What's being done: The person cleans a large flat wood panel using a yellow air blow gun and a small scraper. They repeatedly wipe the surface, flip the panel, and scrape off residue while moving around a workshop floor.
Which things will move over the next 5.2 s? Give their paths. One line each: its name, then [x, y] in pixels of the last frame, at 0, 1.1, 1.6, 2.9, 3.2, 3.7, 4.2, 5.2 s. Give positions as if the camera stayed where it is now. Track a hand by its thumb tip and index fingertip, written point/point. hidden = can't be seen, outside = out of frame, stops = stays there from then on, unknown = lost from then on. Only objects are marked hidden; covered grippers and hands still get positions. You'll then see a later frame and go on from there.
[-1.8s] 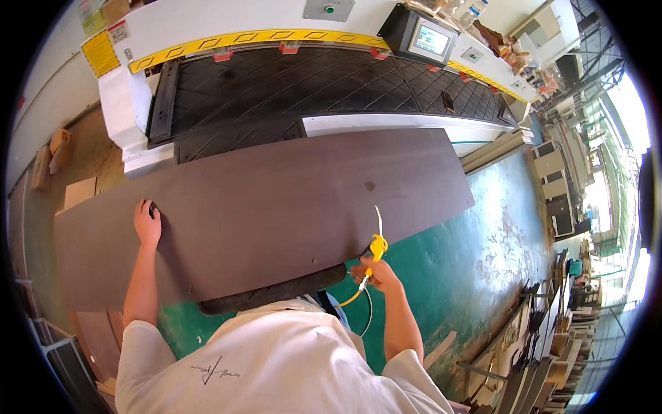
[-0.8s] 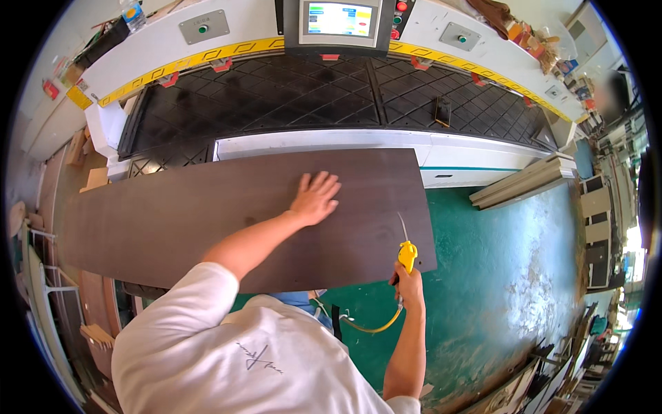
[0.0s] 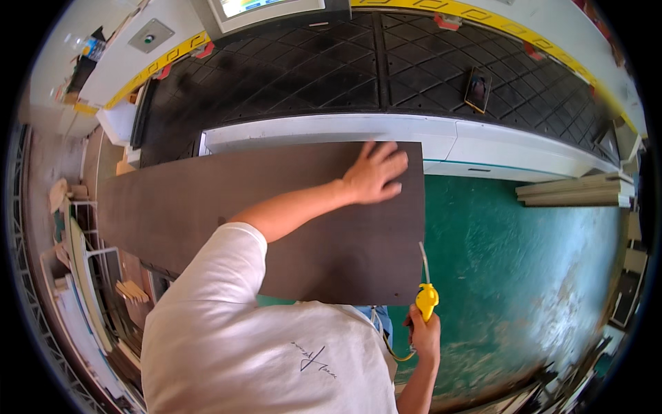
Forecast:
large dark brown wood panel: [259, 191] [259, 191] [259, 191] [259, 191] [259, 191] [259, 191] [259, 191] [189, 189]
yellow air blow gun with hose: [426, 300] [426, 364] [479, 330] [245, 280] [250, 305] [190, 238] [289, 193] [138, 251]
black smartphone with yellow edge: [477, 90] [480, 86] [450, 111] [117, 170] [125, 135] [125, 130] [118, 137] [118, 137]
left hand: [395, 190]/[402, 166] [484, 105]/[467, 74] [446, 125]/[426, 92] [136, 171]/[126, 170] [143, 138]/[133, 135] [143, 130]/[135, 127] [144, 202]/[140, 194] [115, 229]/[112, 227]
right hand: [413, 305]/[408, 318] [409, 359]/[408, 362] [468, 324]/[454, 330] [235, 292]/[243, 279] [234, 298]/[251, 294] [186, 249]/[193, 249] [283, 206]/[295, 219] [134, 260]/[143, 266]

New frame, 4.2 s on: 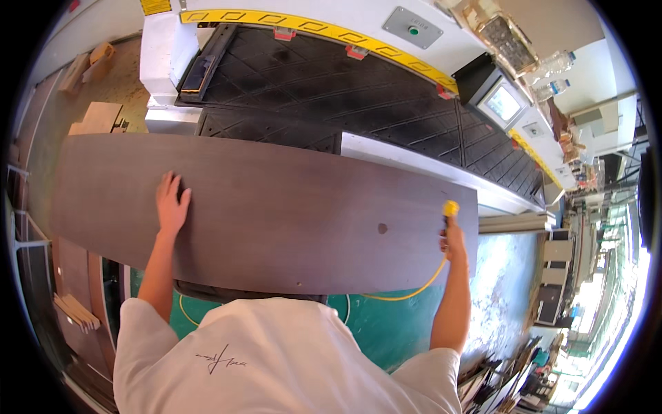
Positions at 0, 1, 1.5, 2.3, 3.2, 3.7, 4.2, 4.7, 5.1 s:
large dark brown wood panel: [269, 215] [175, 198] [146, 190] [188, 209] [251, 243] [259, 384] outside outside outside
yellow air blow gun with hose: [450, 210] [208, 271] [73, 234] [391, 329] [359, 309] [444, 383] outside outside outside
left hand: [188, 190]/[180, 176] [85, 222]/[77, 218] [64, 215]/[59, 213] [181, 164]/[181, 133] [150, 184]/[138, 167] [105, 381]/[75, 352] unknown
right hand: [452, 218]/[444, 227] [214, 287]/[222, 296] [75, 242]/[84, 252] [376, 333]/[377, 329] [357, 294]/[350, 285] [448, 374]/[446, 356] outside/[475, 412] outside/[491, 406] outside

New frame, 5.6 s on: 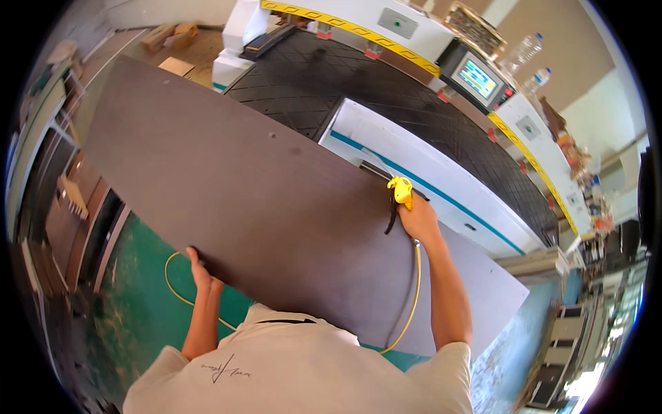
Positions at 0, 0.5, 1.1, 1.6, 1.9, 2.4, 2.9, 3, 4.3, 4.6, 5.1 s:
large dark brown wood panel: [290, 223] [376, 219] [395, 204] [401, 205] [414, 195] [388, 173] [365, 147] [375, 142] [415, 129] [410, 121] [414, 116]
yellow air blow gun with hose: [401, 191] [413, 164] [415, 157] [468, 167] [520, 201] [502, 174] [428, 137] [442, 175] [475, 190] [483, 192] [487, 176]
left hand: [187, 246]/[206, 238] [253, 252]/[265, 249] [292, 228]/[297, 228] [324, 208]/[325, 214] [343, 197]/[345, 201] [312, 180]/[311, 192] [347, 178]/[338, 194] [356, 173]/[346, 191] [340, 99]/[337, 105] [361, 105]/[363, 117] [368, 101]/[364, 117]
right hand: [397, 201]/[402, 196] [414, 173]/[419, 170] [416, 164]/[418, 166] [467, 166]/[462, 162] [522, 198]/[516, 200] [501, 169]/[496, 174] [430, 145]/[427, 146] [445, 183]/[443, 180] [466, 185]/[464, 189] [474, 189]/[472, 192] [478, 176]/[477, 181]

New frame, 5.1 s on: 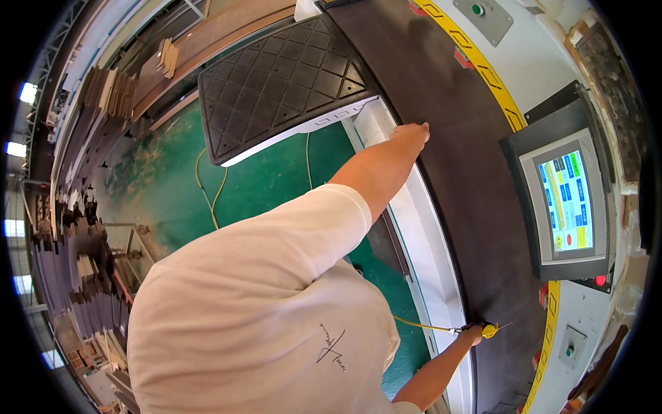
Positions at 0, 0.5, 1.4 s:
yellow air blow gun with hose: [489, 331] [486, 329] [477, 276]
left hand: [426, 124]/[411, 139] [435, 127]/[420, 146] [490, 226]/[491, 217]
right hand: [484, 320]/[476, 323] [482, 317]/[472, 320] [472, 264]/[467, 284]

